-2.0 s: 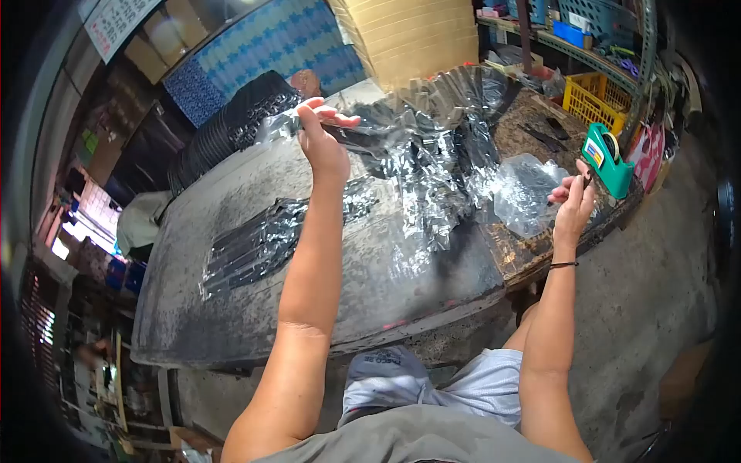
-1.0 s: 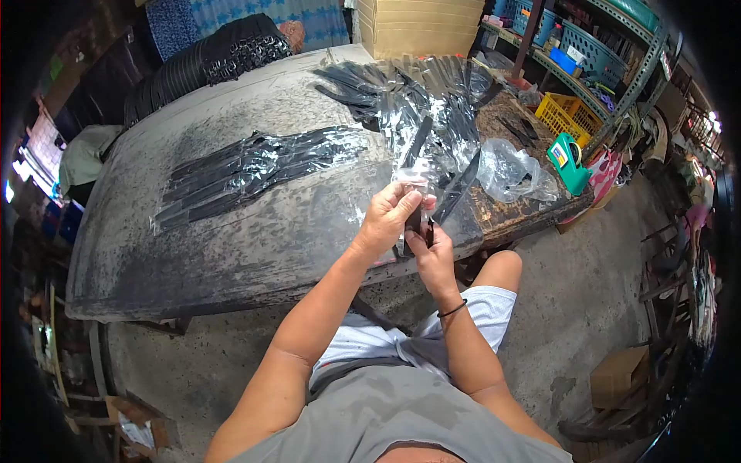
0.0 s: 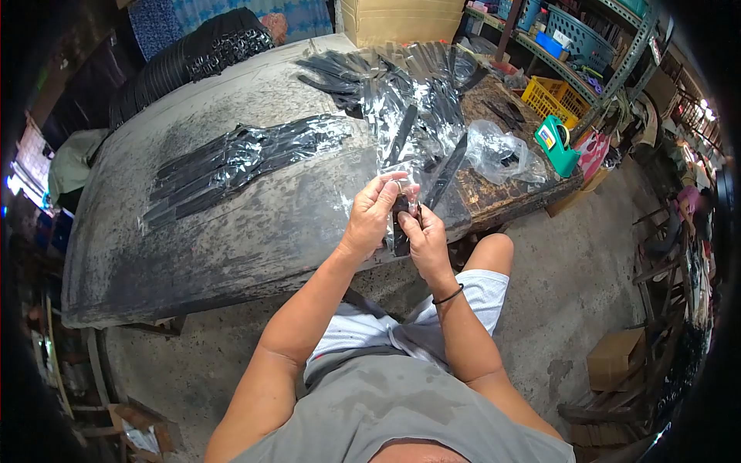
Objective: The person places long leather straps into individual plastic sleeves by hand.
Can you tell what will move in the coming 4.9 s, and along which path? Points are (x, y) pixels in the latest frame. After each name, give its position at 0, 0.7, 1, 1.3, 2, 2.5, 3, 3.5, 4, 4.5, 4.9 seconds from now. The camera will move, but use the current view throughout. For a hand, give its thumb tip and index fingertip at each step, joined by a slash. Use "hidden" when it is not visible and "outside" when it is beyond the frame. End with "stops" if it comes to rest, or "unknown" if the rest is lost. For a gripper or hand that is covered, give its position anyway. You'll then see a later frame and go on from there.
black leather strap in clear sleeve: (401, 226) (400, 238) (398, 229) (399, 235) (398, 234) (398, 245) (400, 245) (411, 239) (428, 217) stops
small black plastic hang tag: (419, 215) (420, 217) (421, 217) (421, 218) (422, 219) (423, 221) (425, 222) (459, 216) (472, 212) (471, 216) (467, 206)
left hand: (395, 183)/(406, 176) (401, 205)/(399, 206) (394, 189)/(397, 191) (397, 199)/(395, 204) (394, 192)/(395, 197) (403, 207)/(408, 209) (402, 206)/(407, 207) (418, 214)/(412, 214) (425, 214)/(422, 206) (414, 221)/(421, 207) (432, 215)/(440, 193)
right hand: (403, 215)/(400, 219) (404, 215)/(401, 216) (402, 218)/(399, 218) (402, 215)/(400, 219) (403, 219)/(399, 221) (404, 217)/(398, 216) (407, 219)/(400, 214) (434, 205)/(431, 199) (452, 211)/(451, 202) (449, 217)/(449, 209) (445, 212)/(440, 212)

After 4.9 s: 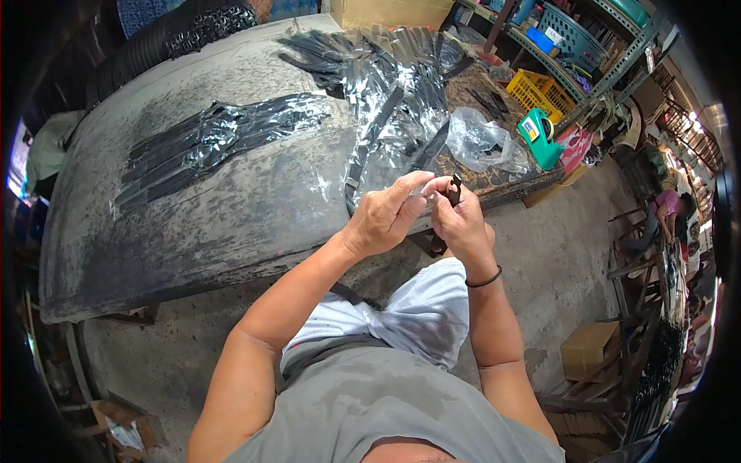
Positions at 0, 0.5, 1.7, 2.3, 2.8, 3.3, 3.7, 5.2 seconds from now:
black leather strap in clear sleeve: (417, 201) (421, 202) (413, 188) (393, 202) (411, 195) (403, 199) (411, 212) (401, 217)
small black plastic hang tag: (454, 191) (457, 193) (464, 168) (449, 181) (425, 190) (420, 195) hidden (433, 197)
left hand: (418, 199)/(427, 176) (420, 197)/(420, 187) (423, 192)/(429, 193) (404, 180)/(407, 174) (417, 192)/(413, 177) (409, 198)/(407, 183) (418, 210)/(425, 194) (419, 215)/(415, 200)
right hand: (430, 196)/(425, 196) (432, 189)/(432, 189) (437, 167)/(431, 168) (459, 177)/(446, 189) (440, 203)/(440, 199) (440, 203)/(445, 202) (423, 209)/(427, 204) (435, 188)/(435, 202)

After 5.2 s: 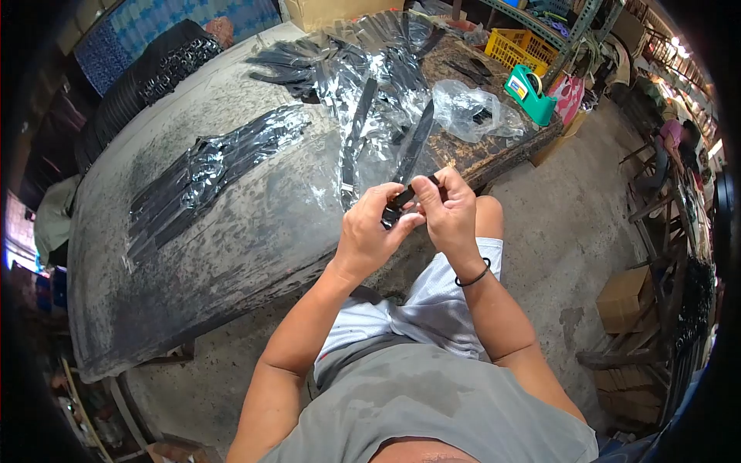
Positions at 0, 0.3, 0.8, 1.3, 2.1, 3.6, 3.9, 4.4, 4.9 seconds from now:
black leather strap in clear sleeve: (390, 215) (397, 215) (401, 211) (399, 210) (384, 195) (397, 196) (409, 182) (414, 191) (410, 189)
small black plastic hang tag: (419, 188) (424, 183) (423, 195) (424, 196) (423, 172) hidden (434, 117) (427, 127) (430, 127)
left hand: (410, 209)/(402, 194) (411, 211)/(404, 192) (406, 214)/(401, 200) (405, 217)/(399, 206) (401, 204)/(384, 158) (400, 142)/(414, 159) (413, 170)/(423, 175) (418, 160)/(426, 162) (418, 170)/(428, 171)
right hand: (418, 178)/(423, 193) (423, 167)/(422, 194) (421, 180)/(426, 195) (413, 200)/(421, 212) (428, 167)/(435, 173) (402, 136)/(409, 146) (420, 117)/(423, 126) (433, 121)/(428, 124) (440, 132)/(440, 129)

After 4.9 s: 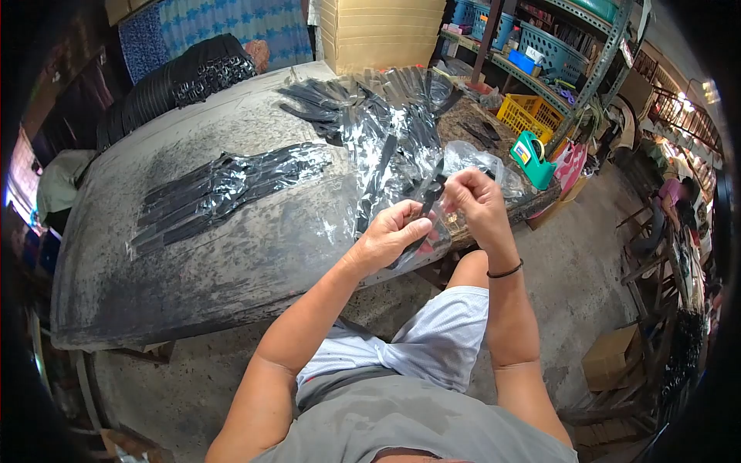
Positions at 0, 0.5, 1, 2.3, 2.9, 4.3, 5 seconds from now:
black leather strap in clear sleeve: (417, 231) (436, 212) (502, 292) (223, 177) (246, 200) (225, 198) (225, 198)
small black plastic hang tag: (440, 182) (495, 130) (626, 50) hidden hidden hidden hidden
left hand: (425, 216)/(433, 219) (429, 255)/(434, 250) (419, 376)/(511, 327) (130, 239)/(121, 220) (162, 228)/(145, 226) (271, 252)/(256, 231) (336, 146)/(351, 127)
right hand: (447, 186)/(448, 184) (480, 129)/(475, 139) (630, 32)/(629, 7) (327, 105)/(331, 107) (316, 138)/(323, 136) (481, 170)/(484, 174) (519, 158)/(516, 157)

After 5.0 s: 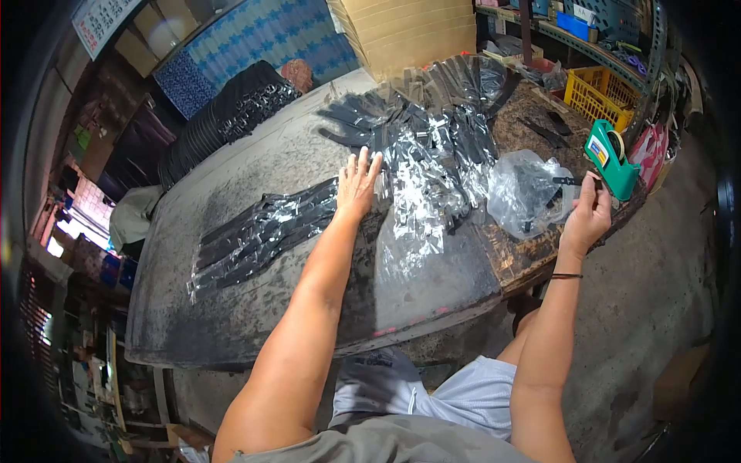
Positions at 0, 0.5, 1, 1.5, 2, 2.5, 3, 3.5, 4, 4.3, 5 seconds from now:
black leather strap in clear sleeve: hidden (380, 142) (381, 203) (376, 277) (386, 292) (397, 310) (392, 319) (411, 277) (435, 286) (424, 282) (419, 315)
small black plastic hang tag: (567, 182) (606, 191) (465, 238) (412, 284) (426, 305) (403, 293) (416, 279) (432, 284) (444, 287) (441, 285) (444, 330)
left hand: (367, 180)/(379, 156) (373, 129)/(372, 122) (363, 180)/(375, 198) (343, 239)/(354, 228) (386, 287)/(397, 283) (408, 308)/(409, 304) (399, 304)/(422, 271) (407, 285)/(414, 265) (430, 306)/(424, 265) (423, 297)/(421, 259) (429, 318)/(444, 297)
right hand: (589, 178)/(586, 175) (598, 184)/(595, 178) (436, 232)/(438, 215) (383, 286)/(390, 278) (397, 295)/(399, 288) (383, 305)/(389, 288) (388, 289)/(394, 279) (438, 289)/(453, 281) (456, 304)/(466, 299) (455, 303)/(459, 288) (410, 324)/(420, 318)

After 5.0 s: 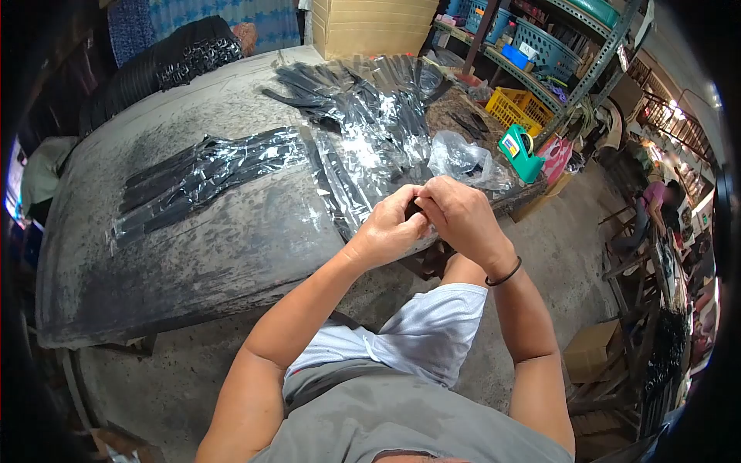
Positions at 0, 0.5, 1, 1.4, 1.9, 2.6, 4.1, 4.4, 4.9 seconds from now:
black leather strap in clear sleeve: (412, 210) (422, 243) (424, 228) (419, 228) (416, 224) (412, 234) (423, 268) (415, 252) (416, 248)
small black plastic hang tag: (435, 218) (441, 242) (448, 213) (442, 215) (448, 208) (444, 236) hidden (439, 253) (441, 243)
left hand: (421, 212)/(430, 196) (438, 247)/(436, 237) (428, 232)/(429, 224) (421, 229)/(420, 230) (432, 232)/(425, 211) (427, 237)/(420, 223) (427, 269)/(430, 256) (424, 261)/(421, 246) (424, 256)/(425, 237)
right hand: (424, 200)/(433, 194) (459, 192)/(433, 207) (442, 204)/(435, 216) (430, 207)/(432, 223) (448, 192)/(447, 216) (441, 226)/(433, 244) (448, 261)/(447, 261) (439, 249)/(435, 264) (441, 234)/(443, 255)

